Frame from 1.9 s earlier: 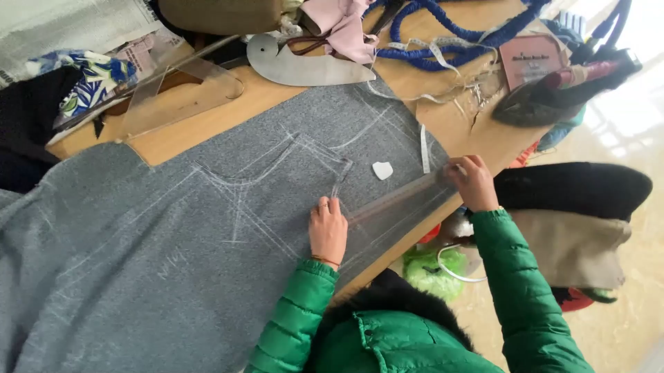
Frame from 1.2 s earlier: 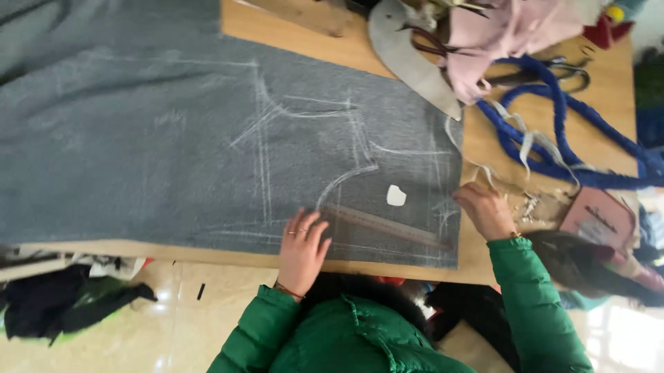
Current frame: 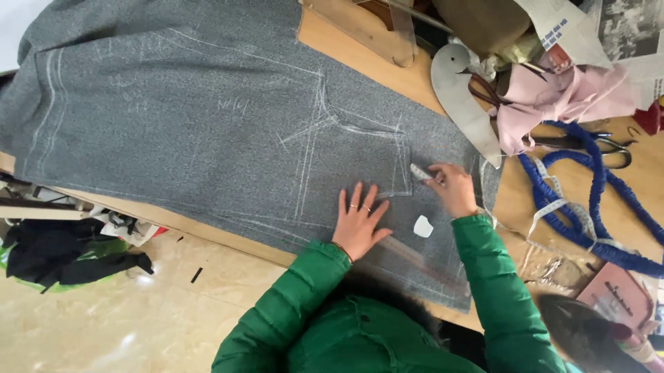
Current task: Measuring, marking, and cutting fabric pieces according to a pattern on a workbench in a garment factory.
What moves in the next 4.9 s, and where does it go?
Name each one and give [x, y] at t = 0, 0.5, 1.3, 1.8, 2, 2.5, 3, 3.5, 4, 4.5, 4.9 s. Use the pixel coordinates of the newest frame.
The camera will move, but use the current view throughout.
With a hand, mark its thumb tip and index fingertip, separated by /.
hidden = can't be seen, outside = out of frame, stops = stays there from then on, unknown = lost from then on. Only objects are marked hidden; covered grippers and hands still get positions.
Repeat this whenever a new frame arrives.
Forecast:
white measuring tape: [519, 231] [497, 219] [492, 221] [493, 219] [493, 219] [497, 218] stops
left hand: [391, 232]/[387, 203] [334, 218]/[334, 212] [346, 224]/[342, 217] [346, 223]/[345, 219] [352, 223]/[347, 219] [351, 221]/[348, 220] [350, 220]/[347, 219] [350, 221]/[347, 221] [351, 222]/[347, 221] [354, 215]/[349, 208] [371, 191]/[371, 196]
right hand: [426, 182]/[429, 167] [368, 196]/[365, 202] [352, 210]/[358, 209] [352, 211]/[357, 210] [352, 212]/[358, 210] [382, 201]/[383, 198] [379, 195]/[381, 194] [396, 194]/[397, 192] [378, 194]/[380, 192] stops

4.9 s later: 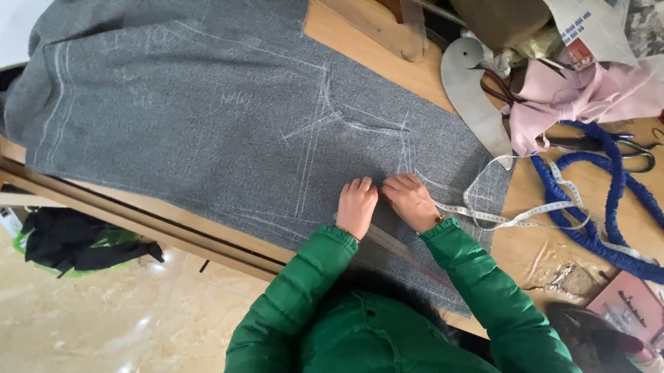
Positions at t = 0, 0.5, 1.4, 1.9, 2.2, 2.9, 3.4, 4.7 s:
clear ruler with red markings: [407, 256] [407, 256] [407, 256] [407, 256] [410, 251] [421, 210] stops
white measuring tape: [501, 220] [509, 213] [512, 208] [526, 211] [528, 218] [545, 229] [528, 222] [519, 219]
left hand: [371, 191]/[372, 196] [373, 189]/[373, 195] [372, 187]/[372, 191] [386, 200]/[384, 203] [434, 268]/[428, 261] [457, 246]/[453, 242] [475, 307]/[470, 305] [455, 284]/[457, 281]
right hand: [384, 194]/[382, 192] [415, 191]/[414, 188] [419, 190]/[417, 186] [439, 200]/[437, 198] [487, 246]/[485, 244] [501, 284]/[498, 278] [494, 276]/[492, 270] [458, 310]/[464, 304]

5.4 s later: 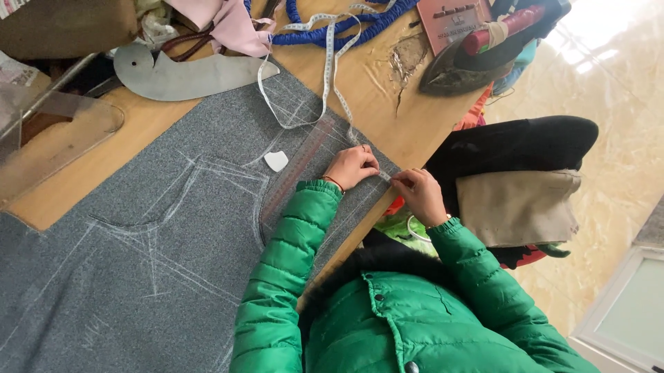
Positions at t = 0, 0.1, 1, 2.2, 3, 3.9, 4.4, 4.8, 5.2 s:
left hand: [377, 172]/[375, 169] [378, 171]/[375, 168] [379, 172]/[377, 169] [350, 134]/[339, 127] [361, 149]/[352, 147] [387, 207]/[382, 200] [395, 186]/[396, 183] [399, 182]/[403, 178] [403, 180]/[415, 176]
right hand: [392, 183]/[394, 179] [392, 183]/[394, 179] [392, 185]/[396, 181] [379, 178]/[384, 176] [379, 178]/[385, 177] [381, 176]/[386, 174] [390, 162]/[387, 160] [391, 170]/[386, 175] [385, 172]/[381, 177]

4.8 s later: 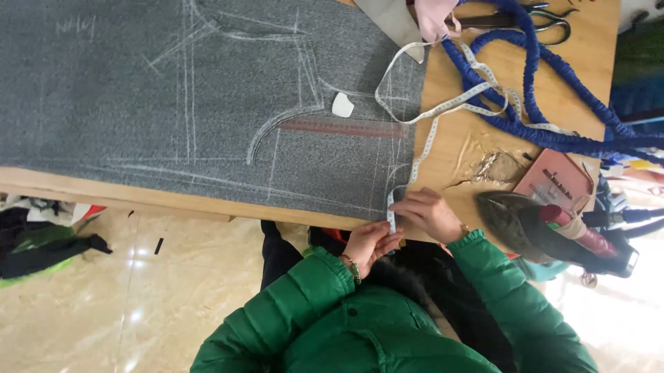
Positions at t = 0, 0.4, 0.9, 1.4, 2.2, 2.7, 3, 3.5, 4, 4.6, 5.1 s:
left hand: [389, 225]/[394, 226] [392, 227]/[401, 236] [385, 232]/[395, 241] [387, 237]/[386, 239] [396, 219]/[380, 220] [399, 218]/[380, 221] [393, 213]/[386, 217] [390, 215]/[385, 217] [392, 222]/[382, 219] [385, 228]/[377, 226] [387, 226]/[381, 230]

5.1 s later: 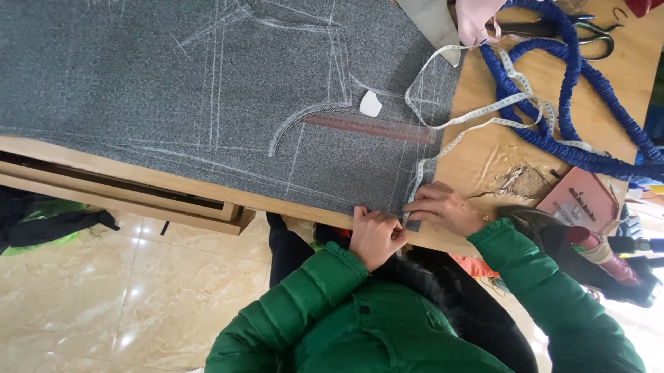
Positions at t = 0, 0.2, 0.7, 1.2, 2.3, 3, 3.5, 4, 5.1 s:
white measuring tape: [465, 120] [465, 120] [466, 120] [466, 120] [466, 120] [468, 120] [469, 118] [493, 116] [475, 123]
left hand: [401, 231]/[395, 234] [400, 232]/[395, 235] [401, 229]/[394, 234] [405, 232]/[394, 236] [407, 224]/[394, 225] [404, 224]/[397, 222] [394, 191]/[400, 188] [417, 146]/[424, 145] [413, 164]/[421, 157]
right hand: [409, 215]/[405, 209] [410, 213]/[404, 209] [410, 212]/[405, 209] [410, 211]/[407, 208] [409, 214]/[402, 211] [410, 208]/[404, 206] [440, 192]/[442, 188] [418, 218]/[419, 208] [402, 183]/[405, 185]

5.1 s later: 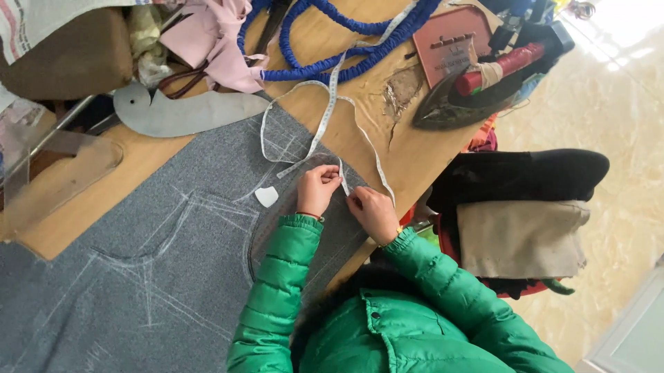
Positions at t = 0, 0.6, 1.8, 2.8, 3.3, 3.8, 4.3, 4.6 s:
left hand: [339, 180]/[338, 169] [339, 182]/[340, 168] [343, 182]/[339, 169] [351, 191]/[350, 182] [359, 198]/[355, 204] [361, 200]/[355, 204] [361, 199]/[357, 203] [356, 205]/[363, 199]
right hand: [349, 201]/[352, 199] [350, 198]/[346, 191] [350, 211]/[355, 194] [365, 216]/[369, 214] [373, 222]/[379, 222] [380, 230]/[381, 233] [380, 230]/[383, 233] [379, 230]/[381, 226]

